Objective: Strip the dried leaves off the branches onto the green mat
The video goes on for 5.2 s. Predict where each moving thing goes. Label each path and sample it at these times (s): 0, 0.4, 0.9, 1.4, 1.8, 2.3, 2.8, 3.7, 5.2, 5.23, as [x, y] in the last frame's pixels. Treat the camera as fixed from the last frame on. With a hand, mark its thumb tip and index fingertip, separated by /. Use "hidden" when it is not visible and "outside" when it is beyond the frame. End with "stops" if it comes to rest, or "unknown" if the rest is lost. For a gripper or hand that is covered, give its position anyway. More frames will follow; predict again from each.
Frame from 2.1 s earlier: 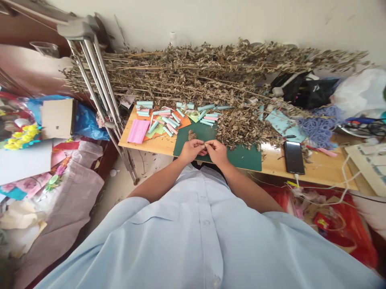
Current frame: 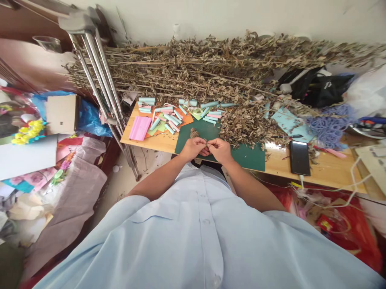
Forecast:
left hand: [208, 146]/[207, 145] [208, 146]/[206, 145] [208, 145]/[206, 144] [207, 144]/[205, 143] [201, 140]/[201, 139] [200, 140]/[199, 139] [200, 140]/[200, 139] [191, 124]/[202, 127] [199, 148]/[199, 145] [199, 151]/[199, 147]
right hand: [208, 145]/[208, 145] [208, 145]/[208, 146] [209, 142]/[209, 142] [206, 144]/[207, 143] [209, 141]/[210, 142] [206, 140]/[203, 139] [207, 139]/[202, 138] [215, 144]/[210, 141] [217, 156]/[213, 152] [216, 157]/[211, 153]

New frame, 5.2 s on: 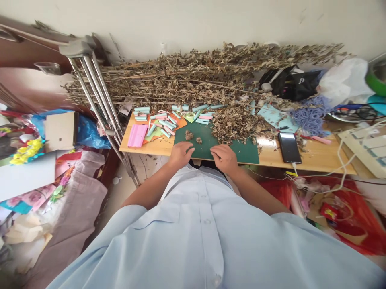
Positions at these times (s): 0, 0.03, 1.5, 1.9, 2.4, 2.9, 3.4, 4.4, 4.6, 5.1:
dried leafy sprig: hidden hidden hidden [233, 122] [248, 113] [258, 105] [234, 130] [204, 146] [204, 146] [207, 145]
left hand: [195, 149]/[195, 146] [195, 152]/[195, 148] [202, 152]/[202, 151] [199, 150]/[200, 148] [200, 151]/[201, 149] [200, 150]/[200, 149] [201, 143]/[204, 141] [199, 137]/[205, 138] [203, 139]/[204, 139] [209, 137]/[209, 136]
right hand: [213, 154]/[208, 151] [212, 155]/[207, 152] [226, 129]/[227, 113] [235, 122]/[231, 120] [249, 113]/[248, 110] [259, 102]/[261, 100] [234, 125]/[236, 121] [206, 147]/[202, 141] [208, 147]/[204, 140] [210, 141]/[206, 138]

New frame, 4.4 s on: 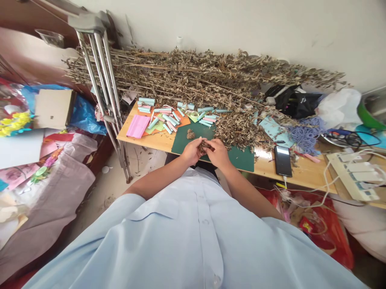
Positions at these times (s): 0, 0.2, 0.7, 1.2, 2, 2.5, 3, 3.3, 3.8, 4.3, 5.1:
dried leafy sprig: [204, 147] [204, 146] [207, 146] [204, 148] [211, 145] [211, 147] [212, 150] [211, 150] [211, 150] [203, 150] [199, 150]
left hand: [202, 137]/[206, 140] [205, 139]/[205, 140] [211, 139]/[210, 138] [206, 140]/[206, 139] [212, 138]/[213, 137] [214, 139]/[214, 141] [219, 147]/[216, 145] [218, 150]/[215, 149] [214, 151]/[213, 150] [210, 141]/[206, 146] [207, 144]/[204, 146]
right hand: [206, 148]/[203, 141] [208, 149]/[205, 141] [211, 143]/[207, 139] [210, 163]/[207, 162] [217, 153]/[218, 146] [219, 147]/[216, 146] [217, 148]/[215, 147] [213, 145]/[212, 141] [214, 142]/[214, 145] [210, 142]/[210, 145] [212, 140]/[211, 145]

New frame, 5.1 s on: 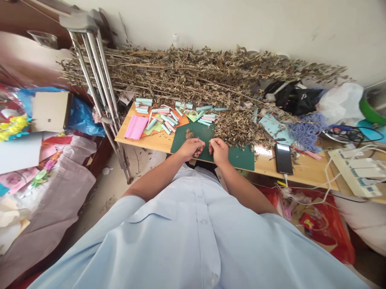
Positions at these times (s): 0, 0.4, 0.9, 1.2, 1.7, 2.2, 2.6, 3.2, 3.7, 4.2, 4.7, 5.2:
right hand: [211, 140]/[210, 144] [202, 159]/[201, 159] [203, 146]/[203, 148] [206, 144]/[206, 148] [210, 142]/[209, 147] [209, 143]/[208, 146] [202, 159]/[206, 163] [201, 147]/[200, 148] [203, 146]/[202, 146] [204, 147]/[203, 148] [207, 141]/[206, 142] [206, 142]/[206, 145]

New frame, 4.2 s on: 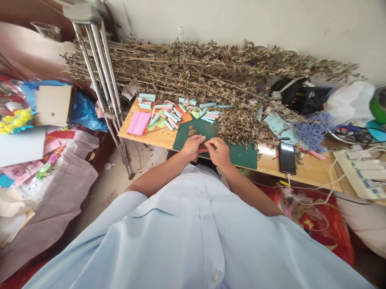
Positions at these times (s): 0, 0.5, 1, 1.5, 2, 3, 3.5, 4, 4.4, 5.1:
dried leafy sprig: [202, 144] [204, 145] [204, 146] [203, 149] [198, 145] [198, 144] [198, 141] [205, 136] stops
left hand: [207, 136]/[204, 140] [208, 139]/[207, 141] [210, 141]/[206, 143] [211, 143]/[206, 145] [205, 139]/[204, 140] [205, 137]/[204, 138] [198, 128]/[202, 135] [204, 134]/[206, 133] stops
right hand: [207, 144]/[206, 145] [210, 138]/[209, 139] [209, 139]/[209, 142] [215, 135]/[215, 140] [205, 160]/[206, 161] [203, 150]/[204, 137] [200, 146]/[197, 137] [207, 138]/[206, 135] [203, 139]/[202, 139] [203, 143]/[199, 138]

